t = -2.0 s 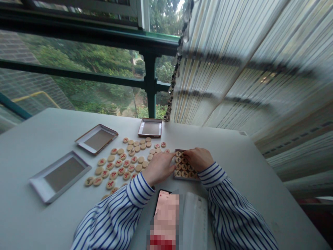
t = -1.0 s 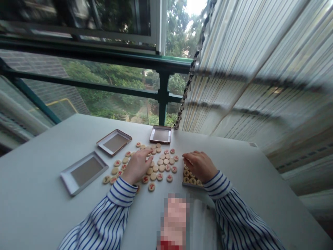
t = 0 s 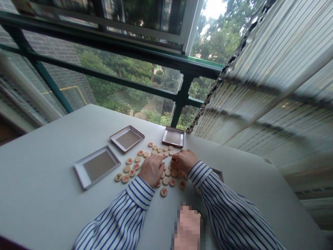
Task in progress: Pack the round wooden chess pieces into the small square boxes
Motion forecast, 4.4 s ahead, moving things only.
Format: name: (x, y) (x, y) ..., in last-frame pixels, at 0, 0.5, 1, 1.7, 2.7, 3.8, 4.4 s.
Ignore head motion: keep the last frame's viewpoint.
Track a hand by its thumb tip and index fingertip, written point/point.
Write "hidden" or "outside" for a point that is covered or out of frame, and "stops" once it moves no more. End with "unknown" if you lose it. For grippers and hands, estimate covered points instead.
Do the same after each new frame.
round wooden chess piece, dark character: (173, 160) (171, 156) (170, 158) (172, 159) (187, 169) (203, 177) (203, 180)
left hand: (163, 163)/(166, 158) (167, 163)/(168, 156) (170, 162)/(170, 156) (174, 163)/(171, 157) (189, 171)/(187, 165) (203, 178)/(202, 173) (203, 179)/(203, 177)
right hand: (175, 161)/(175, 162) (171, 156)/(169, 153) (171, 161)/(168, 156) (174, 163)/(170, 159) (205, 175)/(198, 169) (206, 182)/(201, 177) (207, 183)/(201, 178)

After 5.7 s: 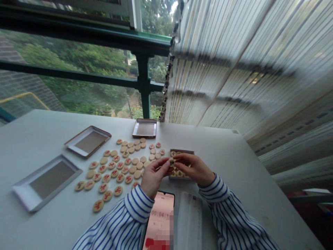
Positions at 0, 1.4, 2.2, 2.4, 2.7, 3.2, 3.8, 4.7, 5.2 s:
round wooden chess piece, dark character: (172, 162) (172, 163) (172, 162) (173, 161) (185, 152) stops
left hand: (170, 163)/(169, 159) (171, 164)/(171, 160) (171, 164)/(170, 160) (171, 164)/(171, 160) (172, 170)/(174, 163) (175, 177)/(176, 168) stops
right hand: (175, 165)/(171, 159) (176, 163)/(172, 160) (174, 167)/(171, 160) (177, 165)/(174, 158) (185, 156)/(183, 151) (187, 155)/(186, 152) (186, 155)/(186, 153) stops

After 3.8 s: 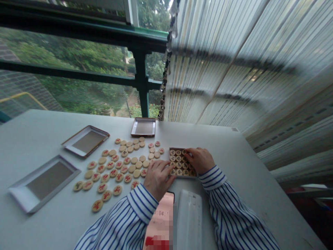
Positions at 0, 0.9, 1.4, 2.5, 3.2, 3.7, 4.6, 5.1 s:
left hand: (173, 175)/(175, 166) (173, 174)/(174, 167) (173, 174)/(174, 167) (173, 174)/(175, 167) (173, 174)/(175, 167) (173, 172)/(175, 165) (130, 158)/(133, 153) (130, 159)/(135, 153)
right hand: (185, 153)/(186, 152) (186, 154)/(185, 152) (185, 154)/(184, 153) (186, 155)/(184, 154) (186, 155)/(184, 154) (190, 149)/(188, 147) (155, 158)/(153, 156) (144, 159)/(144, 161)

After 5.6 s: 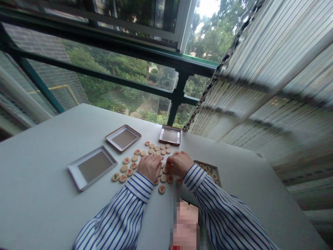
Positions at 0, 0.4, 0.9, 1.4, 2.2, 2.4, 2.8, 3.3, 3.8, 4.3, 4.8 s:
round wooden chess piece, red character: (167, 165) (166, 160) (165, 160) (168, 157) (167, 160) stops
left hand: (160, 163)/(164, 159) (163, 163)/(165, 157) (164, 163)/(165, 157) (159, 163)/(162, 158) (163, 165)/(165, 164) (163, 166)/(166, 165) (164, 164)/(165, 163) (164, 157)/(165, 154) (161, 151)/(163, 151) (160, 152)/(163, 153) (148, 149)/(149, 146)
right hand: (169, 165)/(169, 165) (166, 160)/(165, 161) (165, 160)/(164, 161) (169, 158)/(165, 157) (167, 160)/(167, 160) (168, 160)/(169, 160) (169, 159)/(170, 157) (172, 157)/(170, 153) (167, 159)/(164, 152) (161, 158)/(161, 153) (161, 161)/(163, 159)

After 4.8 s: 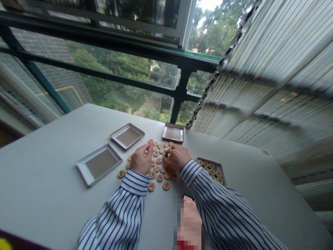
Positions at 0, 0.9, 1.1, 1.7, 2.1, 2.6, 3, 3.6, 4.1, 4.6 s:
round wooden chess piece, red character: hidden (180, 162) (180, 162) (179, 159) (175, 155) (173, 157) (178, 155) (179, 157) (179, 158) hidden
round wooden chess piece, dark character: hidden hidden hidden hidden hidden hidden hidden (170, 167) (169, 167) (166, 154)
left hand: (152, 147)/(153, 144) (164, 155)/(166, 153) (165, 157)/(167, 154) (168, 158)/(169, 155) (174, 161)/(172, 154) (173, 160)/(173, 155) (168, 159)/(168, 157) (172, 168)/(171, 166) (171, 165)/(171, 164) (168, 153)/(168, 152)
right hand: (164, 158)/(166, 156) (183, 160)/(181, 157) (181, 161)/(180, 157) (180, 154)/(182, 155) (176, 153)/(176, 153) (173, 157)/(173, 156) (177, 154)/(178, 153) (179, 154)/(180, 156) (178, 155)/(180, 155) (176, 154)/(173, 151)

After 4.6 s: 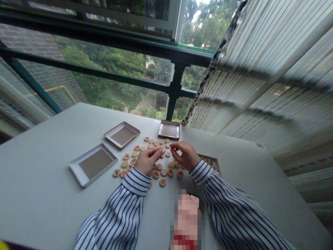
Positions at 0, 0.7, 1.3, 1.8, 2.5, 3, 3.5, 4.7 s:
round wooden chess piece, dark character: (161, 151) (161, 153) (167, 159) (166, 160) stops
round wooden chess piece, red character: hidden hidden hidden (160, 165) (160, 156) (159, 152) (159, 153) (160, 164)
left hand: (163, 150)/(163, 149) (161, 148)/(163, 153) (156, 165)/(162, 160) (160, 167)/(162, 164) (162, 157)/(161, 154) (159, 150)/(159, 150) (159, 151)/(160, 155) (158, 146)/(158, 145)
right hand: (172, 151)/(169, 148) (163, 156)/(162, 151) (165, 163)/(167, 159) (164, 163)/(168, 159) (169, 156)/(169, 153) (165, 157)/(164, 151) (160, 159)/(159, 153) (178, 153)/(176, 151)

